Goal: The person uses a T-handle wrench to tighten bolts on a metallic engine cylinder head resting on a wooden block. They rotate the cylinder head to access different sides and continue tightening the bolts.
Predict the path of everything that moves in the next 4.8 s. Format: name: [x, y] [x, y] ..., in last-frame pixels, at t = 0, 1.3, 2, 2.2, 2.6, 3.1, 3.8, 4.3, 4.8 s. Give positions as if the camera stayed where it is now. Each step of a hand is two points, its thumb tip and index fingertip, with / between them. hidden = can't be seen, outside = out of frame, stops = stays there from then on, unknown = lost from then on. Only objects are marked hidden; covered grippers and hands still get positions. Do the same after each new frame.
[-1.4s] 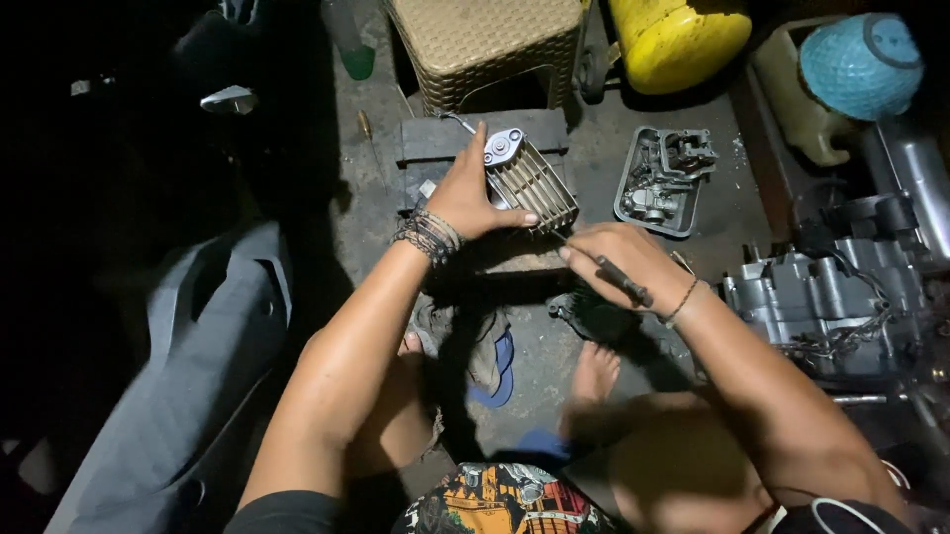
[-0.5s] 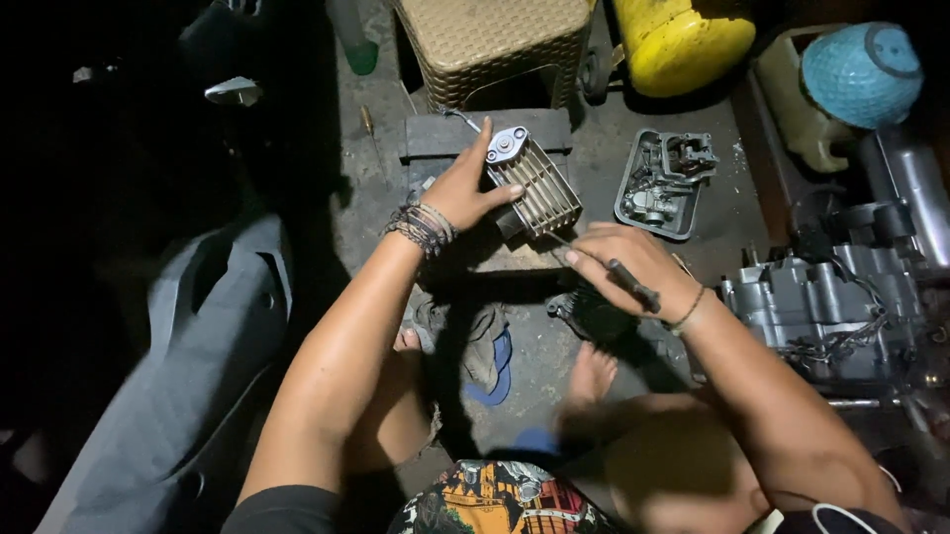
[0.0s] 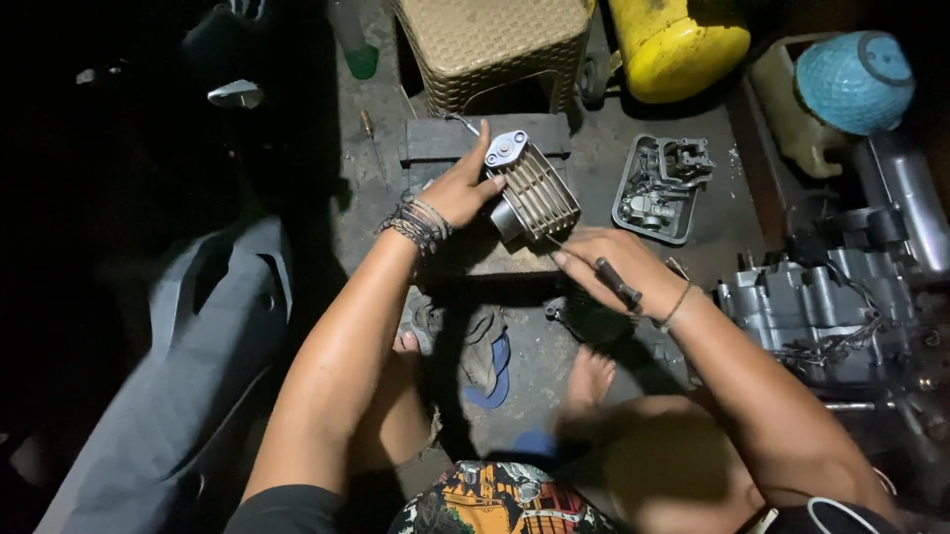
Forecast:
dark T-handle wrench: [594, 268] [597, 253] [611, 230] [584, 216] [584, 213] [586, 209] [586, 218] [630, 217] [609, 221]
left hand: [503, 179]/[485, 120] [508, 178]/[492, 117] [509, 178]/[493, 117] [512, 180]/[494, 116] [508, 187]/[494, 119] [520, 191]/[498, 126] stops
right hand: [562, 252]/[589, 275] [555, 231]/[584, 265] [555, 191]/[586, 233] [538, 182]/[563, 222] [536, 189]/[559, 221] [540, 182]/[550, 213] [543, 180]/[563, 220] [575, 180]/[595, 224] [555, 186]/[583, 225]

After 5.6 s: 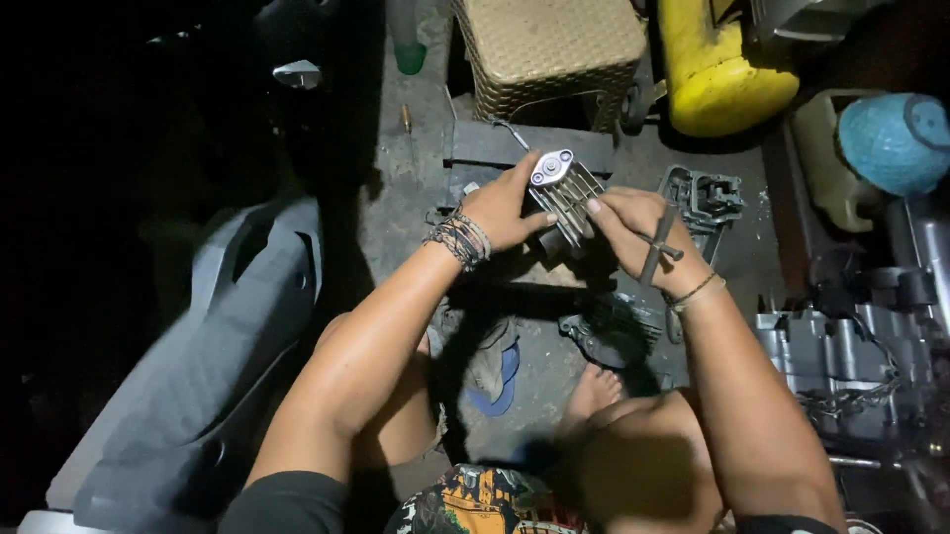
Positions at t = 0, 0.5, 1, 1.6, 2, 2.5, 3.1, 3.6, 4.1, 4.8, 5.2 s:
dark T-handle wrench: [644, 239] [633, 257] [627, 261] [631, 257] [630, 258] [647, 240] [637, 251] [627, 262] [636, 258] [623, 275] [624, 273]
right hand: [597, 195]/[602, 235] [585, 211]/[601, 242] [584, 220]/[597, 246] [587, 208]/[599, 240] [584, 214]/[601, 241] [601, 196]/[600, 237] [594, 208]/[597, 244] [590, 212]/[602, 252] [592, 209]/[603, 247] [583, 228]/[600, 250] [590, 221]/[608, 242]

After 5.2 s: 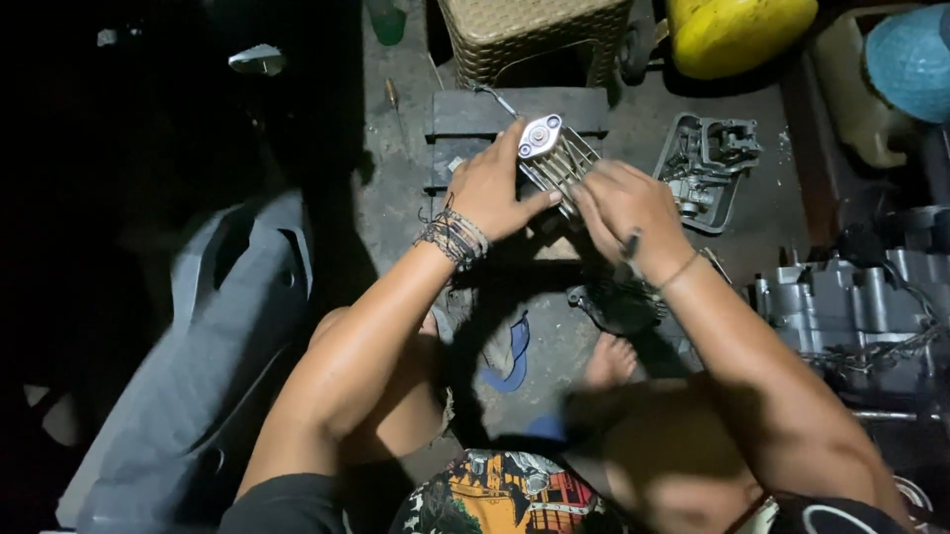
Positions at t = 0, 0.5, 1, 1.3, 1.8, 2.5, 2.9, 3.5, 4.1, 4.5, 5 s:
dark T-handle wrench: [620, 246] [619, 255] [619, 238] [626, 245] [628, 249] [619, 243] [612, 230] [632, 209] [619, 222] [661, 240] [643, 232]
left hand: [555, 195]/[519, 120] [555, 196]/[519, 122] [554, 199]/[519, 126] [555, 198]/[517, 128] [553, 198]/[514, 129] stops
right hand: [581, 194]/[602, 214] [572, 208]/[595, 225] [576, 191]/[590, 224] [581, 204]/[591, 226] [582, 199]/[590, 230] [577, 192]/[584, 224] [572, 181]/[571, 218] [579, 168]/[574, 211] [574, 180]/[572, 221] [606, 183]/[613, 212] [588, 187]/[613, 223]

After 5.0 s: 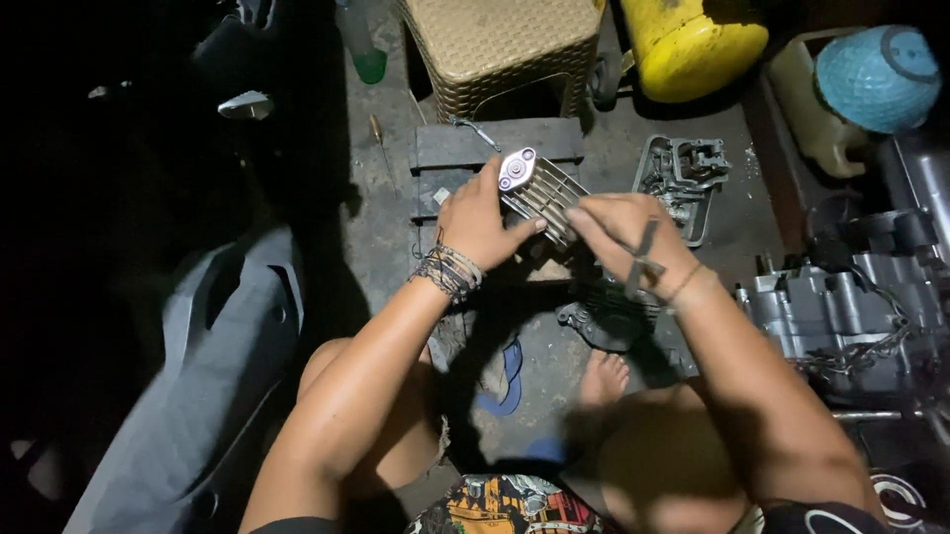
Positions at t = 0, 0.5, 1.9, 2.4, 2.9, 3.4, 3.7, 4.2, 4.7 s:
dark T-handle wrench: [629, 251] [624, 242] [613, 234] [612, 234] [619, 232] [640, 222] [641, 204] [682, 195] [661, 189]
left hand: [538, 219]/[497, 158] [539, 220]/[497, 158] [536, 224]/[499, 163] [538, 221]/[493, 159] [537, 221]/[492, 163] [538, 227]/[484, 159] [522, 236]/[490, 176] [519, 238]/[492, 181] [520, 211]/[493, 173]
right hand: [574, 210]/[600, 243] [570, 201]/[573, 228] [566, 196]/[570, 227] [564, 196]/[569, 219] [569, 187]/[574, 225] [577, 185]/[577, 223] [580, 173]/[574, 208] [621, 159]/[610, 207] [604, 168]/[602, 194]

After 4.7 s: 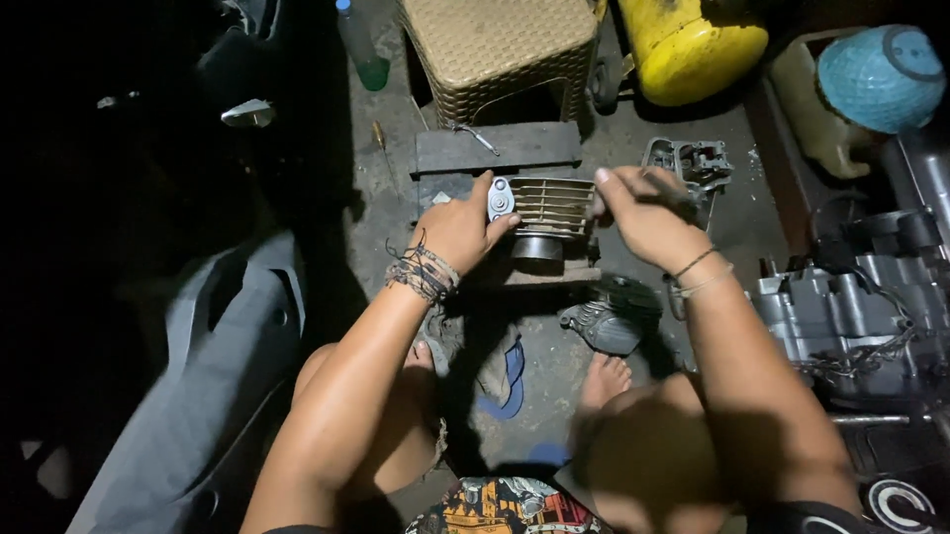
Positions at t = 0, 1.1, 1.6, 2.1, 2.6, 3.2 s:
finned metal engine cylinder head: [542, 212] [532, 223] [524, 221] stops
dark T-handle wrench: [650, 193] [653, 259] [585, 233] [595, 243] [585, 270] [586, 264]
left hand: [511, 216]/[485, 179] [502, 205]/[507, 155] [505, 205]/[507, 155] [504, 204]/[498, 157] [505, 203]/[496, 166] [505, 206]/[496, 168]
right hand: [593, 173]/[593, 198] [595, 212]/[615, 249] [542, 197]/[557, 231] [547, 209]/[571, 239] [534, 227]/[555, 236] [536, 222]/[553, 236]

